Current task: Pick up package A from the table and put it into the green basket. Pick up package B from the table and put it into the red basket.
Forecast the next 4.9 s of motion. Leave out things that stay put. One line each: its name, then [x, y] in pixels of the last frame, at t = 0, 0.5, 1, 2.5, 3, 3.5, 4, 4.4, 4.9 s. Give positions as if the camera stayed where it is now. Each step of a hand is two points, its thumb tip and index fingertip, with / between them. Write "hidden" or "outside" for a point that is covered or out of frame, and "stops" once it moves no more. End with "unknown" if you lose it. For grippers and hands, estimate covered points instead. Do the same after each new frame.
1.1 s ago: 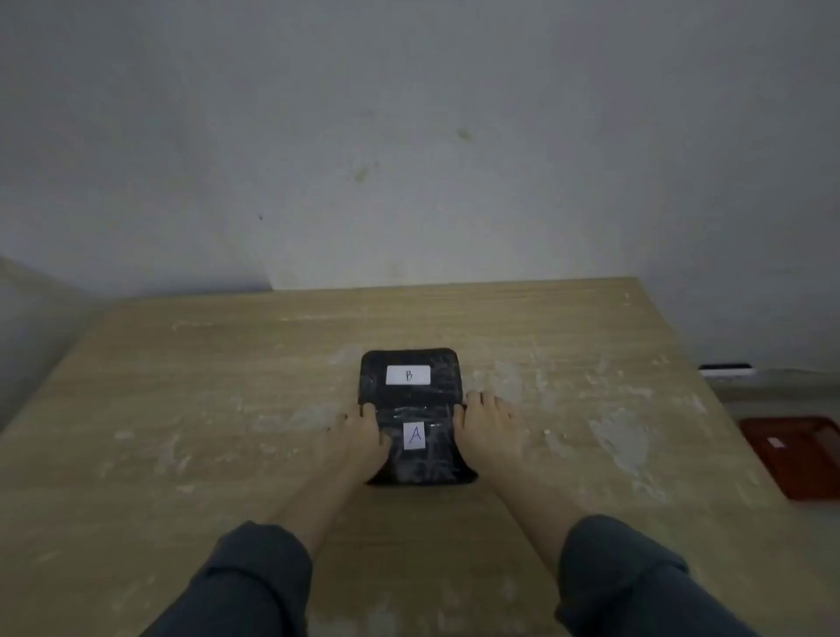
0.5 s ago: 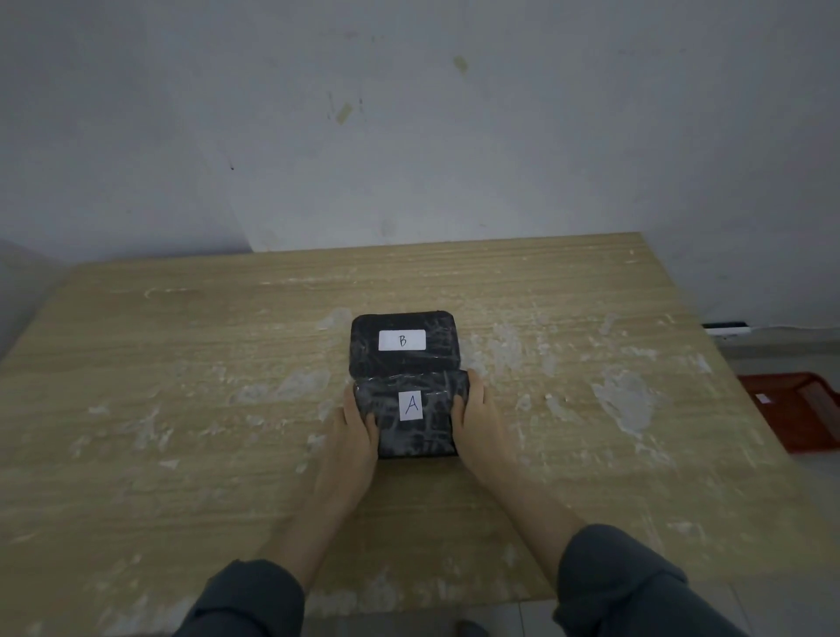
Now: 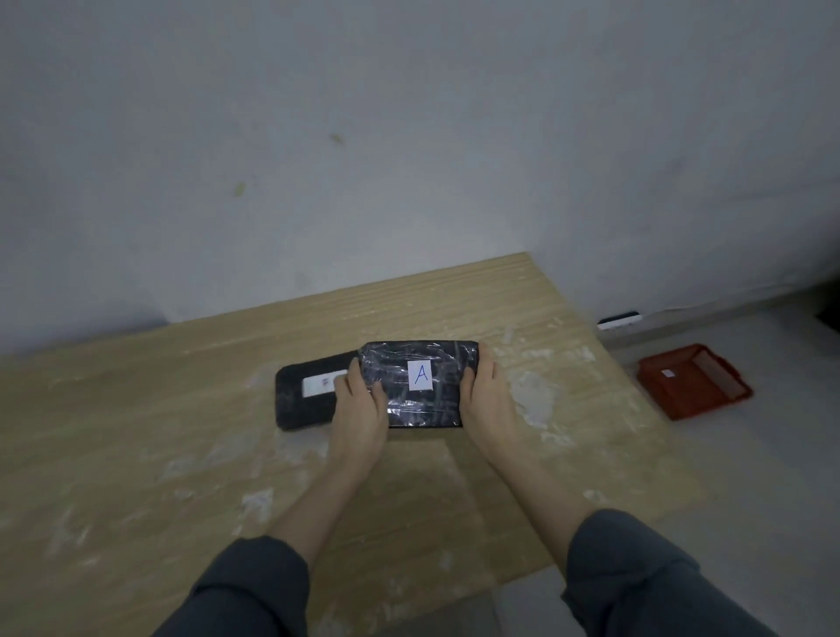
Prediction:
black wrapped package labeled A: [419, 384] [684, 356] [769, 335] [594, 425] stops
left hand: [373, 379]/[353, 357] [640, 342]/[618, 314] [733, 325]/[712, 306] [581, 426]/[567, 417] [607, 379]/[597, 377] [632, 260]/[608, 259] [548, 329]/[514, 336] [387, 413]/[351, 414] [279, 416]/[261, 415]
right hand: [469, 365]/[483, 339] [739, 348]/[752, 324] [810, 331]/[814, 315] [602, 419]/[606, 406] [631, 363]/[628, 356] [673, 239]/[660, 234] [590, 269]/[571, 259] [452, 337]/[447, 323] [359, 350]/[365, 339]

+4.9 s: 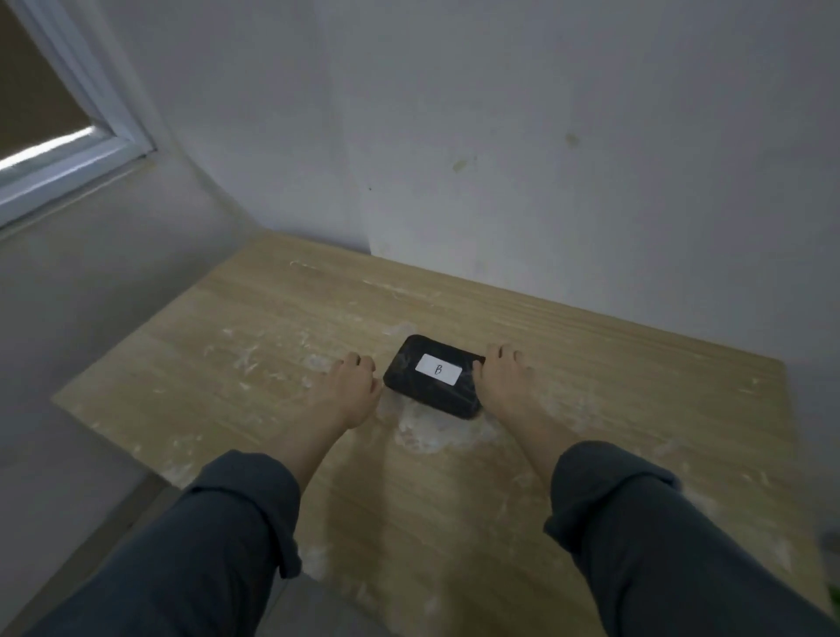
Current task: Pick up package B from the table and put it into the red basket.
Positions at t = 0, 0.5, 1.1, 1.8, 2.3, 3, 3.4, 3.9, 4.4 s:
black wrapped package labeled B: [437, 374] [437, 372] [482, 362] outside outside outside outside outside outside
left hand: [376, 373]/[369, 363] [392, 361]/[391, 353] [448, 355]/[441, 327] outside/[820, 488] outside outside outside outside outside
right hand: [477, 359]/[492, 352] [470, 378]/[496, 361] [517, 375]/[550, 357] outside outside outside outside outside outside

